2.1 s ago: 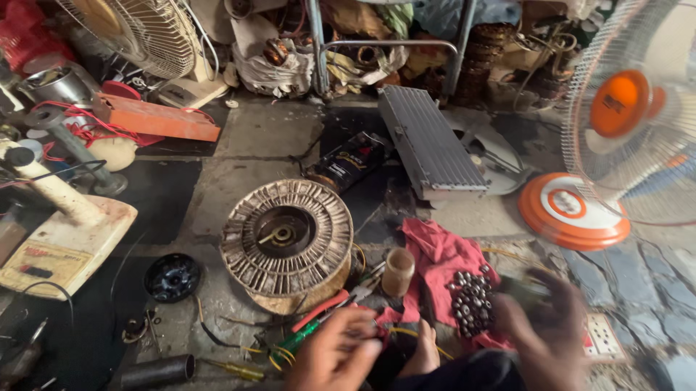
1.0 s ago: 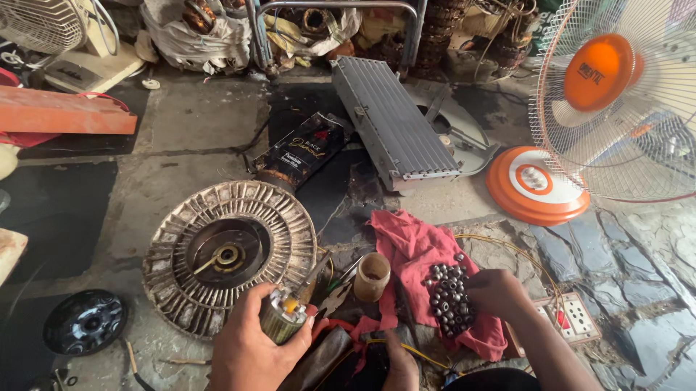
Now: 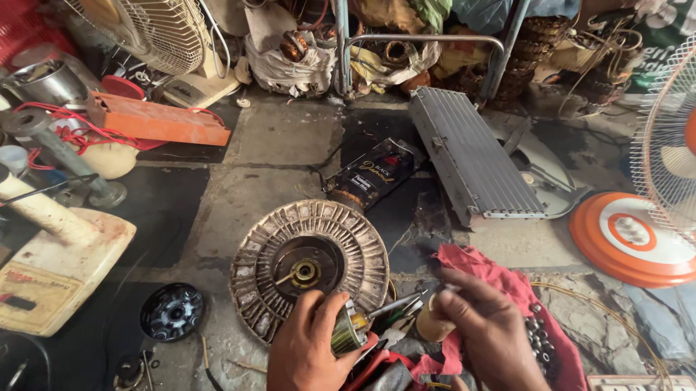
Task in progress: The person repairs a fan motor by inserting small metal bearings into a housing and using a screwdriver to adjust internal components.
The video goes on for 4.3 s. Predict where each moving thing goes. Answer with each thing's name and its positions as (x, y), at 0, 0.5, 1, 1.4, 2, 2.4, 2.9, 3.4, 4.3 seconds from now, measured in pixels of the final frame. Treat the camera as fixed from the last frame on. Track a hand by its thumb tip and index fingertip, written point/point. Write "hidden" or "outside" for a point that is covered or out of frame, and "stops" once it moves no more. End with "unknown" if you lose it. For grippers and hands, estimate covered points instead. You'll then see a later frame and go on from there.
fan motor rotor with steel shaft: (349, 328) (344, 325) (343, 329) (353, 334) (346, 328) (335, 322) (335, 322) (336, 326) (355, 326)
small round metal bushing: hidden (423, 299) (409, 314) (393, 324) (428, 308) hidden hidden hidden hidden
small round metal bushing: hidden hidden hidden hidden hidden hidden (532, 305) (530, 310) (445, 302)
left hand: (368, 347)/(342, 290) (361, 343)/(339, 290) (354, 351)/(342, 295) (354, 358)/(354, 301) (353, 353)/(349, 294) (346, 342)/(332, 286) (342, 339)/(332, 292) (346, 342)/(332, 291) (368, 342)/(354, 291)
right hand: (453, 293)/(445, 274) (431, 309)/(424, 295) (418, 319)/(407, 307) (400, 334)/(395, 320) (431, 314)/(427, 301) (444, 309)/(450, 288) (428, 295)/(427, 301) (537, 305)/(538, 298) (446, 314)/(440, 296)

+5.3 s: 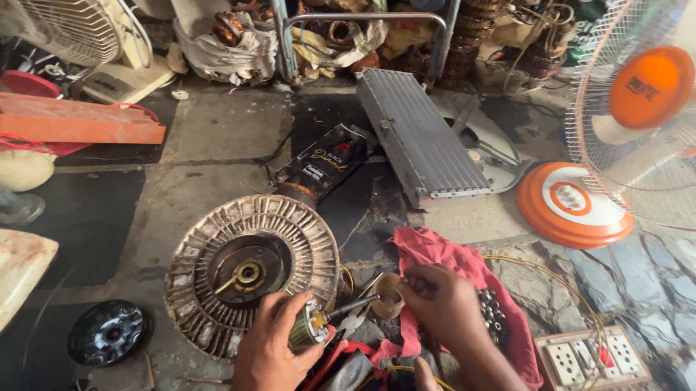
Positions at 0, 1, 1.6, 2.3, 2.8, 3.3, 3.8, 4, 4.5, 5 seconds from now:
fan motor rotor with steel shaft: (310, 325) (303, 306) (311, 314) (299, 316) stops
left hand: (329, 339)/(309, 288) (316, 318)/(302, 286) (326, 323)/(310, 283) (316, 328)/(295, 284) (314, 332)/(297, 285) (323, 329)/(302, 283) stops
right hand: (404, 287)/(410, 273) outside outside (473, 324)/(466, 294) (460, 285)/(458, 275) (487, 294)/(485, 282) (465, 330)/(466, 315) (444, 292)/(451, 277) (478, 278)/(470, 267) (445, 292)/(453, 282)

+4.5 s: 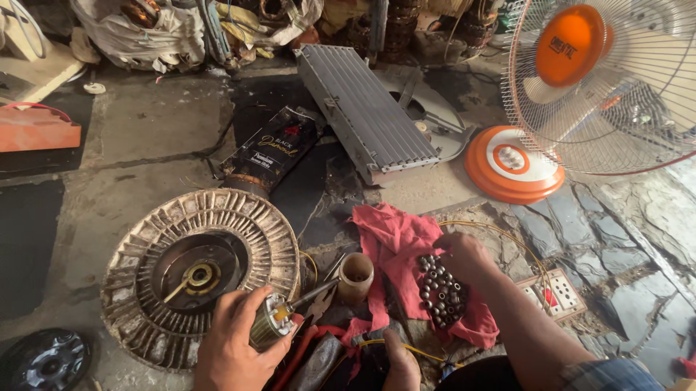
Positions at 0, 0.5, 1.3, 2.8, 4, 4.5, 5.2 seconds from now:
small round metal bushing: hidden hidden (356, 275) (355, 290) hidden hidden hidden
left hand: (292, 329)/(267, 284) (294, 329)/(269, 281) (291, 335)/(269, 280) (307, 336)/(278, 287) (294, 333)/(271, 284) stops
right hand: (444, 250)/(436, 241) (414, 268)/(421, 257) (358, 278)/(353, 267) (360, 301)/(355, 282) (442, 246)/(445, 236) (456, 324)/(445, 305) (441, 310)/(426, 290)

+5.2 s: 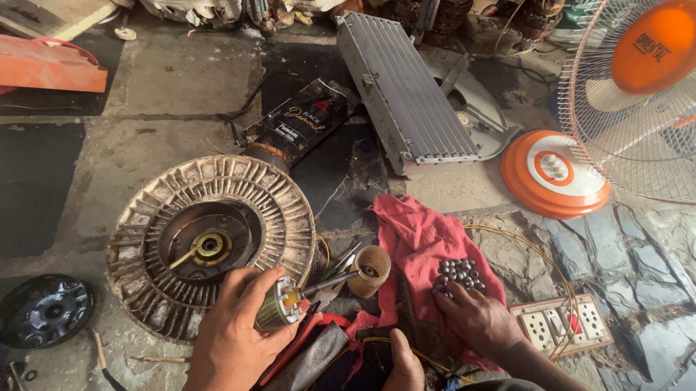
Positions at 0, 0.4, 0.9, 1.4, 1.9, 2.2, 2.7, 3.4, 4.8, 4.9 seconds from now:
fan motor rotor with steel shaft: (282, 305) (279, 307) (285, 303) (284, 302) (283, 304) (282, 305) (283, 302) (285, 303) (269, 296) (297, 304)
left hand: (293, 323)/(280, 263) (292, 329)/(279, 265) (297, 325)/(282, 264) (296, 321)/(282, 264) (296, 323)/(281, 264) (295, 324)/(281, 267) (301, 320)/(280, 266) (298, 322)/(282, 267) (300, 298)/(265, 262) (317, 309)/(291, 270)
right hand: (449, 316)/(436, 292) (460, 274)/(458, 264) (423, 268)/(420, 241) (441, 311)/(428, 294) (448, 285)/(446, 267) (396, 263)/(396, 244) (448, 301)/(444, 278) (427, 273)/(440, 262) (432, 257)/(424, 250) (419, 257)/(408, 251)

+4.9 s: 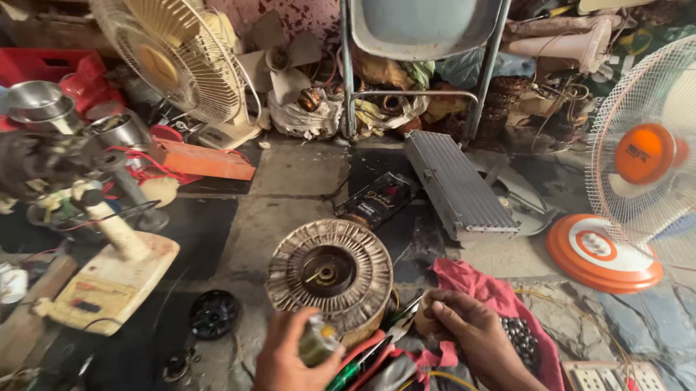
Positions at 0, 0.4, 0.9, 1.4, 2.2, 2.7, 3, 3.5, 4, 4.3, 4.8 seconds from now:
fan motor rotor with steel shaft: (319, 340) (361, 309) (362, 298) (360, 290) (361, 288) (360, 287) (363, 289) (360, 279) (358, 278) (360, 280) (358, 285)
small round metal bushing: hidden (437, 298) (436, 293) (429, 293) (410, 290) (398, 287) (383, 289) (378, 278) (377, 276) (444, 256) (326, 229)
left hand: (337, 347)/(316, 306) (363, 337)/(366, 279) (366, 325)/(364, 269) (364, 313)/(366, 261) (371, 314)/(365, 261) (370, 312)/(365, 259) (373, 313)/(366, 260) (378, 302)/(357, 253) (376, 297)/(356, 252) (376, 300)/(355, 254) (369, 310)/(355, 254)
right hand: (441, 306)/(430, 299) (442, 310)/(436, 296) (442, 300)/(435, 283) (428, 303)/(429, 285) (410, 302)/(408, 290) (397, 298)/(394, 289) (380, 300)/(381, 290) (376, 290)/(377, 275) (373, 288)/(374, 274) (427, 261)/(431, 250) (330, 238)/(319, 226)

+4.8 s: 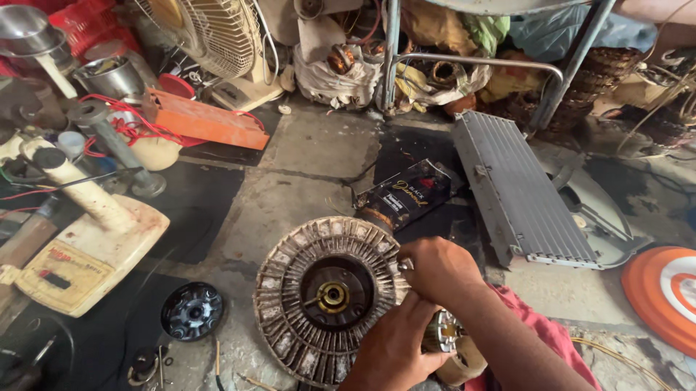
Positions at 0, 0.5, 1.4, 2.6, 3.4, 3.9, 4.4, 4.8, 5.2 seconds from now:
fan motor rotor with steel shaft: (439, 331) (440, 331) (433, 316) (445, 331) (439, 323) stops
handful of metal bushings: hidden hidden hidden hidden hidden hidden hidden (574, 390) (562, 344)
left hand: (449, 361)/(439, 297) (452, 356)/(440, 301) (450, 337)/(433, 286) (445, 356)/(453, 303) (455, 343)/(442, 292) stops
right hand: (410, 273)/(398, 259) (547, 306)/(552, 287) outside/(575, 379) (519, 357)/(515, 336) (558, 368)/(556, 345) outside/(575, 380) outside/(567, 388) (578, 390)/(575, 388) (587, 347)/(559, 322)

